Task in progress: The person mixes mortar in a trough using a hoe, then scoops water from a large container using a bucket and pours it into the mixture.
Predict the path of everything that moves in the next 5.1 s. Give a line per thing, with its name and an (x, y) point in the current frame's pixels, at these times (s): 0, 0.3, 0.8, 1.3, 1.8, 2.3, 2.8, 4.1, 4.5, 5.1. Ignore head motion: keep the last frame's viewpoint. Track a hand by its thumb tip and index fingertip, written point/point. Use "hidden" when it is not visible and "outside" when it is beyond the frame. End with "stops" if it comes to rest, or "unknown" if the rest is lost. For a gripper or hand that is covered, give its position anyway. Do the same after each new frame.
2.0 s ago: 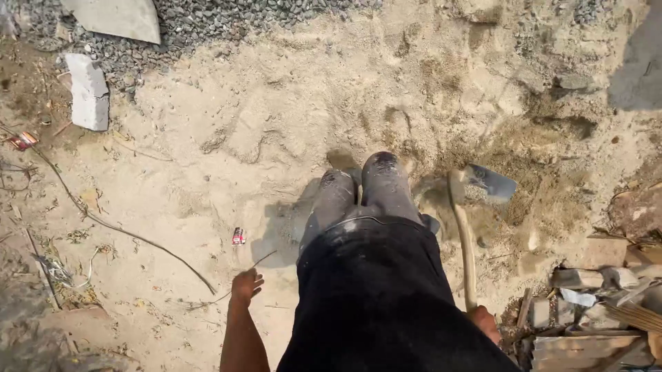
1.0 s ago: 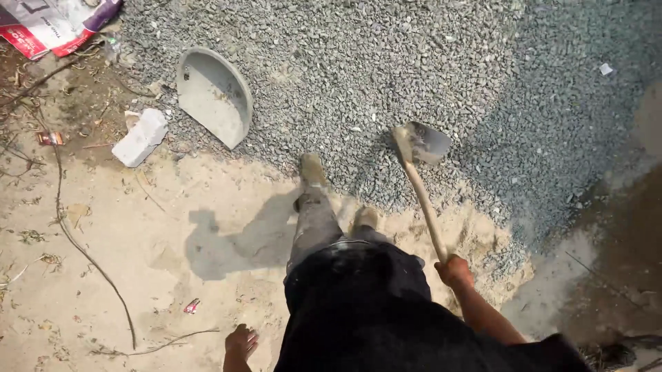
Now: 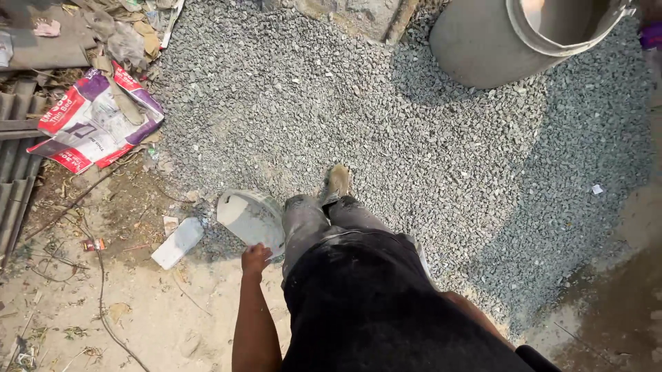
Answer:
long wooden-handled hoe: (422, 260) (400, 175) outside outside outside outside outside outside outside outside
left hand: (265, 239)/(268, 241) (245, 180)/(249, 183) outside outside outside outside outside outside outside outside
right hand: (439, 285)/(446, 289) (425, 229)/(438, 235) (430, 60)/(429, 62) outside outside outside outside outside outside outside

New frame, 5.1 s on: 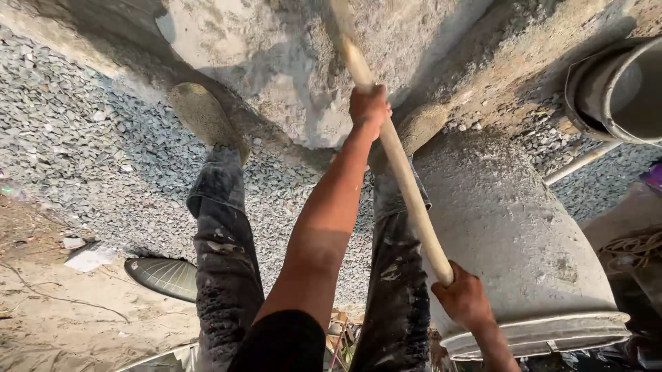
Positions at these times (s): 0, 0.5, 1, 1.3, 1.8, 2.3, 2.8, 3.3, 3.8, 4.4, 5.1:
long wooden-handled hoe: (364, 83) (168, 51) (322, 144) (155, 57) (316, 162) (378, 133) (197, 86) (304, 168) (279, 125) (203, 73) (394, 21)
left hand: (384, 85)/(382, 91) (204, 44)/(198, 48) (341, 145)/(317, 132) (174, 46)/(146, 45) (354, 166)/(350, 166) (399, 151)/(384, 144) (220, 81)/(218, 85) (343, 170)/(340, 172) (295, 128)/(288, 124) (220, 69)/(232, 82) (424, 54)/(416, 61)
right hand: (434, 288)/(440, 269) (373, 198)/(376, 184) (475, 281)/(476, 262) (297, 207)/(303, 190) (461, 254)/(466, 249) (468, 311)/(475, 289) (315, 222)/(323, 204) (453, 267)/(454, 248) (364, 267)/(373, 249) (379, 211)/(380, 198) (413, 236)/(425, 226)

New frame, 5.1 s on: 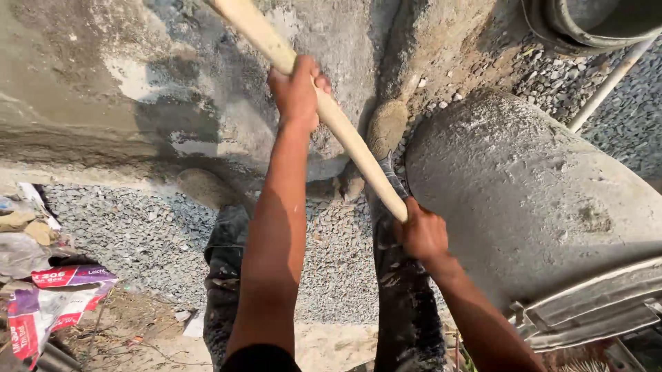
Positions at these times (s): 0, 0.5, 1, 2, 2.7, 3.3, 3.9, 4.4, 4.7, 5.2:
long wooden-handled hoe: (277, 52) (333, 119) (360, 17) (377, 69) (315, 165) (267, 56) outside (277, 134) (203, 105) (195, 103)
left hand: (313, 66)/(311, 74) (368, 135)/(364, 135) (367, 19)/(358, 26) (385, 16)/(380, 13) (324, 235)/(304, 212) (296, 61)/(295, 61) outside (300, 134)/(300, 140) (226, 108)/(210, 108) (256, 119)/(222, 113)
right hand: (401, 225)/(410, 211) (423, 294)/(430, 277) (369, 134)/(379, 124) (363, 138)/(368, 126) (299, 336)/(309, 314) (323, 224)/(336, 211) (291, 119)/(302, 100) (419, 308)/(420, 272) (387, 208)/(391, 185) (261, 239)/(272, 221)

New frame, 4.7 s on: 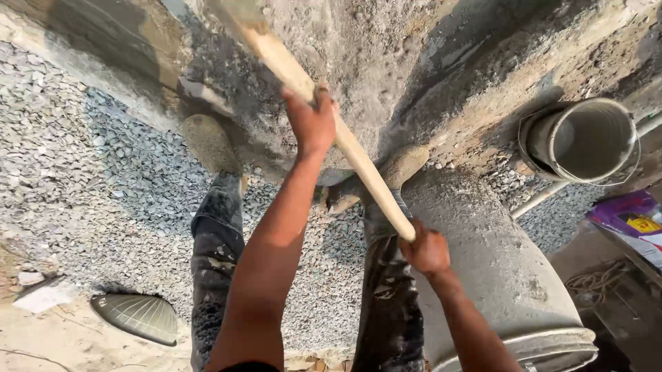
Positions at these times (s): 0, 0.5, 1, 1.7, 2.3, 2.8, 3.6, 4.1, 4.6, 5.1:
long wooden-handled hoe: (292, 74) (297, 69) (378, 173) (186, 269) (225, 259) (380, 96) (413, 93) (348, 66) (368, 159) (381, 113)
left hand: (322, 89)/(300, 80) (317, 111)/(286, 88) (401, 172)/(397, 172) (225, 250)/(228, 250) (247, 221)/(253, 217) (381, 79)/(385, 83) (423, 70)/(431, 78) (344, 43)/(350, 44) (358, 141)/(361, 145) (384, 92)/(396, 95)
right hand: (401, 239)/(411, 220) (321, 225)/(329, 212) (536, 307)/(538, 284) (496, 342)/(484, 302) (529, 38)/(492, 33) outside outside outside outside outside

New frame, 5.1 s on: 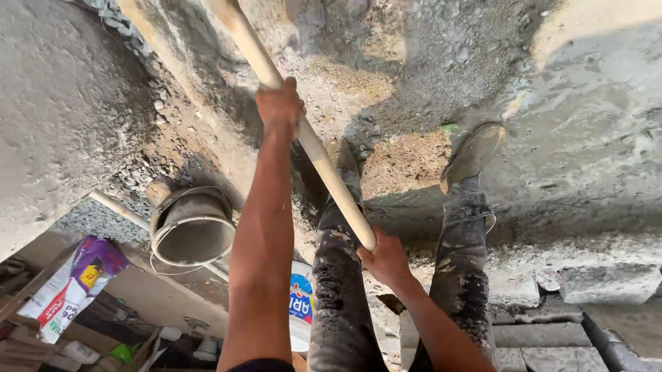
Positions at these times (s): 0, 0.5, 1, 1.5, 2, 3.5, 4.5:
long wooden-handled hoe: (265, 70) (275, 63) (255, 62) (354, 106) (442, 134) (295, 93) (326, 91)
left hand: (290, 81)/(280, 93) (299, 64)/(306, 83) (290, 65)/(282, 75) (398, 115)/(389, 109) (471, 150)/(454, 131) (281, 74)/(257, 71) (359, 107)/(359, 112)
right hand: (360, 248)/(370, 227) (402, 268)/(408, 253) (440, 230)/(438, 217) (503, 242)/(511, 240) (509, 322)/(517, 307) (365, 232)/(368, 221) (447, 245)/(454, 225)

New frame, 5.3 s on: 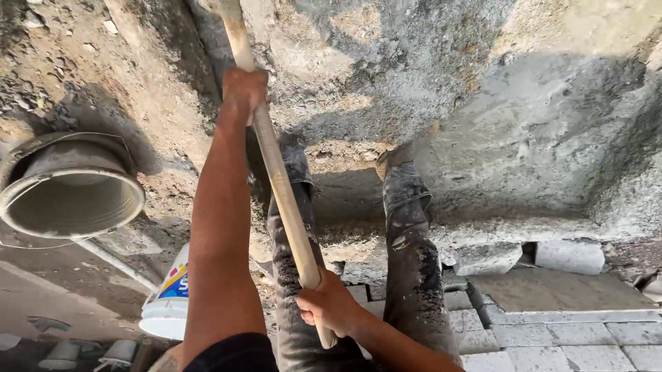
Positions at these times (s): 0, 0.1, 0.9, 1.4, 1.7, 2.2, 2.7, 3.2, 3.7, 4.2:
long wooden-handled hoe: (246, 67) (270, 83) (282, 5) (324, 58) (380, 165) outside outside (403, 66) (301, 35) outside
left hand: (264, 75)/(264, 84) (287, 97)/(285, 104) (324, 15)/(317, 15) (349, 77)/(316, 78) (423, 169)/(407, 158) outside outside (422, 96)/(403, 86) (360, 26)/(358, 24) outside
right hand: (300, 297)/(303, 284) (336, 307)/(339, 293) (392, 183)/(402, 168) (409, 273)/(417, 256) (453, 264)/(458, 250) (319, 192)/(326, 186) (209, 115)/(215, 117) (413, 288)/(413, 285) (493, 143)/(496, 133) outside

